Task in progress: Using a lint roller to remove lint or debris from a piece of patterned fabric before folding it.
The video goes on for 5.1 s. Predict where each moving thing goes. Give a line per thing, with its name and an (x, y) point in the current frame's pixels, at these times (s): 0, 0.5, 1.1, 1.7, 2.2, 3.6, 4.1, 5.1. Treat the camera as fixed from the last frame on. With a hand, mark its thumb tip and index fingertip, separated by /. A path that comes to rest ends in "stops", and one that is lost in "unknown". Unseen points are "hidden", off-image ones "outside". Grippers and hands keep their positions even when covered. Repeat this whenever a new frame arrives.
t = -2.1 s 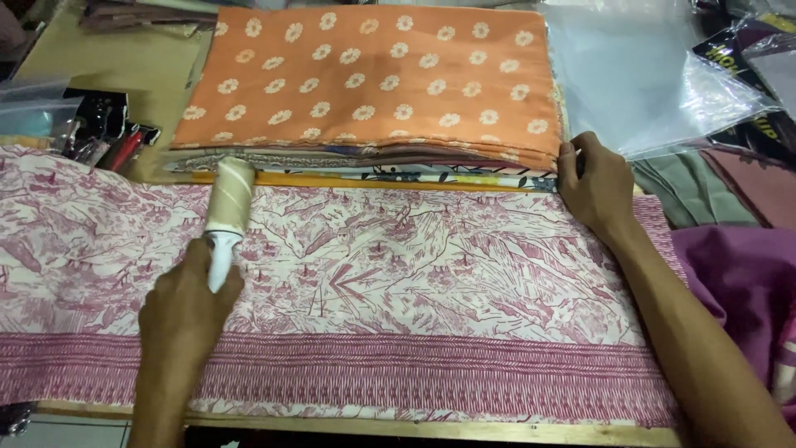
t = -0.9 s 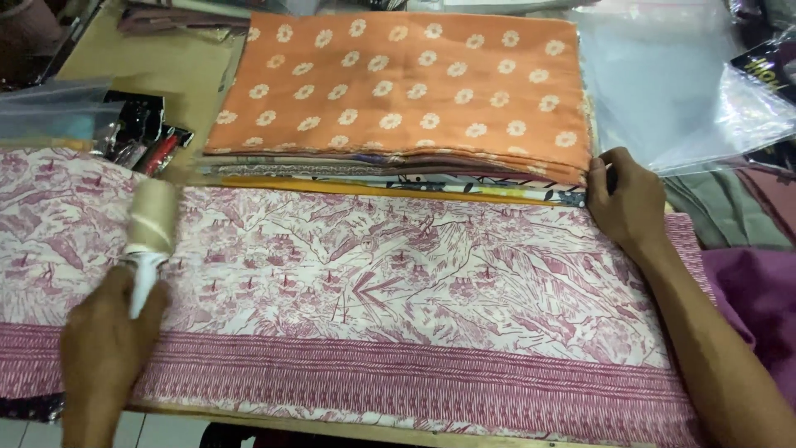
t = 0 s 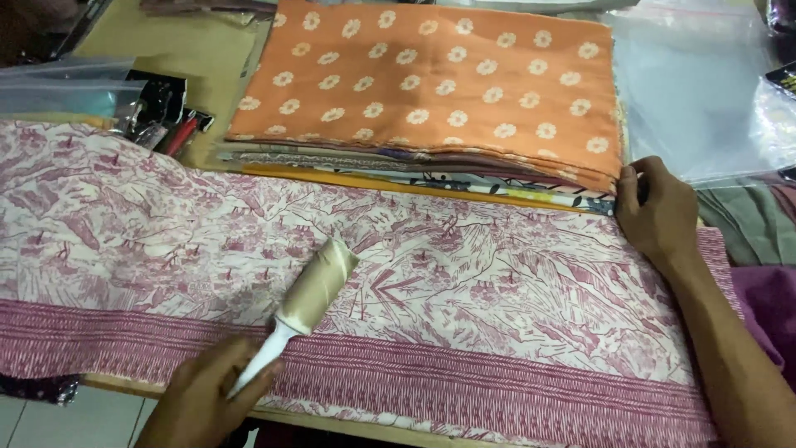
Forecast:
lint roller with white handle: (302, 311) (241, 299) (239, 321) (249, 356) (170, 338) (166, 303) (347, 311) (283, 239)
left hand: (269, 377)/(255, 379) (228, 367)/(214, 362) (224, 398)/(201, 404) (234, 426)/(220, 416) (201, 394)/(167, 405) (187, 356)/(160, 361) (322, 370)/(320, 341) (276, 292)/(264, 281)

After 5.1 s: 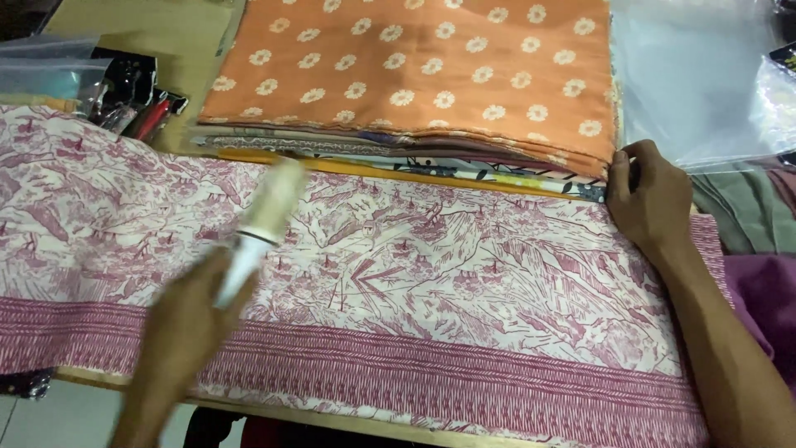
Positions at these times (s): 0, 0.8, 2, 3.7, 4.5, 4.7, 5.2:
lint roller with white handle: (262, 228) (150, 229) (175, 262) (174, 262) (236, 253) (134, 226) (225, 226)
left hand: (255, 283)/(243, 271) (163, 280)/(144, 289) (181, 319)/(158, 330) (186, 318)/(157, 331) (219, 311)/(203, 309) (148, 278)/(116, 286) (212, 283)/(198, 272)
right hand: (620, 155)/(621, 165) (621, 156)/(624, 163) (624, 150)/(667, 119) outside (601, 166)/(625, 138) stops

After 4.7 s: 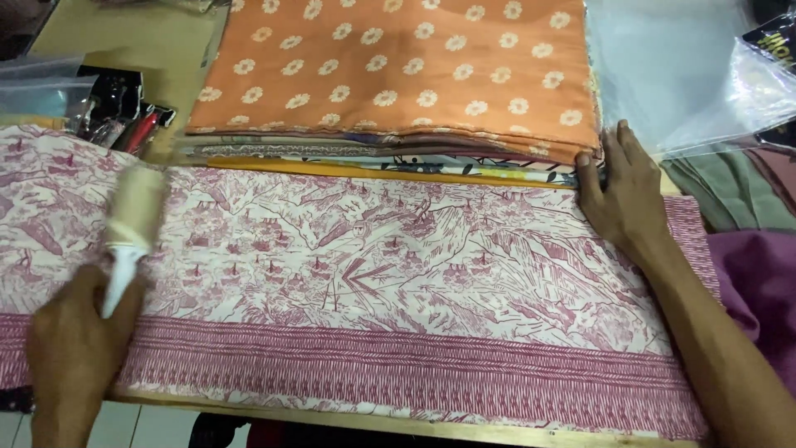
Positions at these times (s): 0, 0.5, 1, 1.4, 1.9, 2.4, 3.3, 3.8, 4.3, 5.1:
lint roller with white handle: (131, 236) (220, 232) (242, 274) (195, 270) (174, 294) (139, 283) (191, 305) (173, 325) (170, 336) (190, 315)
left hand: (146, 287)/(116, 296) (210, 289)/(196, 279) (216, 338)/(203, 342) (188, 340)/(170, 344) (174, 361)/(151, 367) (154, 346)/(124, 348) (159, 373)/(145, 377) (149, 389)/(132, 396) (152, 394)/(134, 406) (178, 367)/(161, 380)
right hand: (582, 154)/(609, 127) (583, 154)/(607, 127) (581, 155)/(607, 127) (583, 155)/(607, 128) (582, 156)/(607, 128) (584, 155)/(608, 129) (612, 145)/(628, 108) (586, 152)/(605, 128) stops

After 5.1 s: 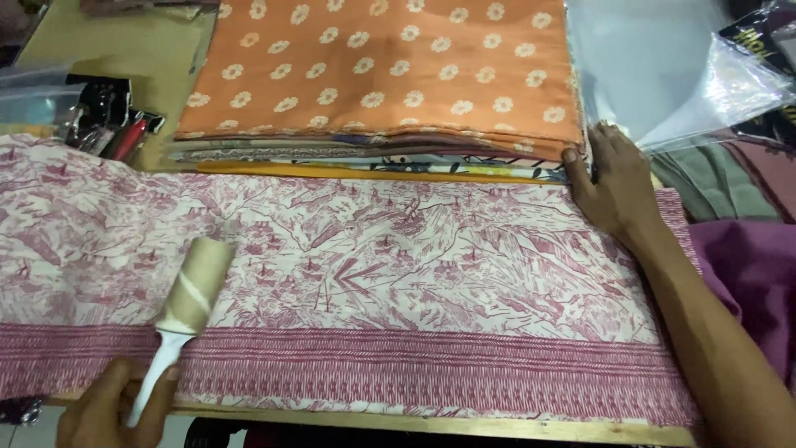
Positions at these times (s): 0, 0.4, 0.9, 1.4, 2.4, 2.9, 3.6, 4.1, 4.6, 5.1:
lint roller with white handle: (182, 321) (114, 298) (133, 266) (167, 249) (219, 253) (231, 257) (255, 268) (189, 247) (124, 250) (109, 268)
left hand: (170, 374)/(154, 387) (122, 351)/(94, 360) (142, 314)/(115, 333) (169, 298)/(140, 313) (194, 303)/(180, 310) (208, 309)/(193, 316) (225, 319)/(211, 315) (184, 303)/(164, 313) (132, 299)/(107, 314) (123, 319)/(94, 333)

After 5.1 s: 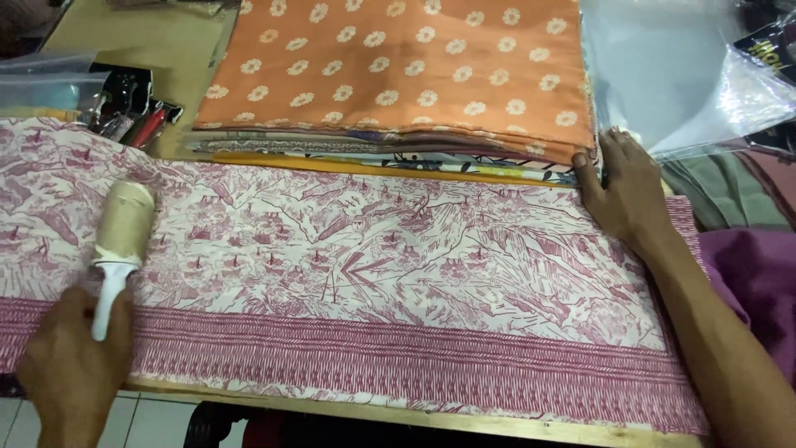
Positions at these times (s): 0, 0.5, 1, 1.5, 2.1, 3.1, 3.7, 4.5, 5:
lint roller with white handle: (119, 251) (154, 274) (209, 300) (259, 322) (226, 331) (227, 341) (145, 318) (220, 318) (236, 317)
left hand: (131, 301)/(102, 314) (156, 325)/(128, 334) (193, 356)/(174, 359) (232, 378)/(214, 382) (207, 395)/(186, 401) (218, 402)/(196, 406) (155, 383)/(127, 393) (222, 386)/(188, 392) (232, 375)/(203, 374)

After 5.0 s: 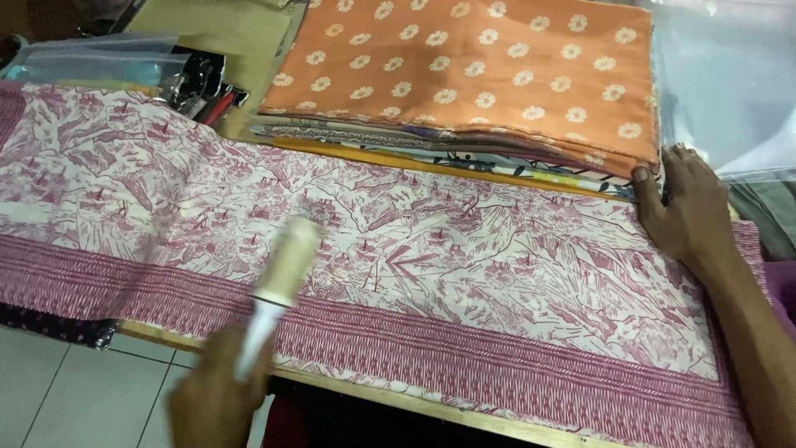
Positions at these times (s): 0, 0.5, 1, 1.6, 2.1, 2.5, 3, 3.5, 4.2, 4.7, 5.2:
lint roller with white handle: (276, 292) (327, 280) (186, 211) (281, 217) (302, 232) (373, 246) (221, 201) (187, 224) (192, 253) (153, 271) (195, 303)
left hand: (269, 347)/(243, 342) (306, 333)/(285, 333) (193, 254)/(171, 262) (264, 261)/(250, 251) (285, 289)/(269, 283) (343, 290)/(336, 272) (222, 250)/(205, 249) (192, 270)/(170, 273) (196, 306)/(171, 315) (165, 326)/(132, 332) (187, 358)/(164, 362)

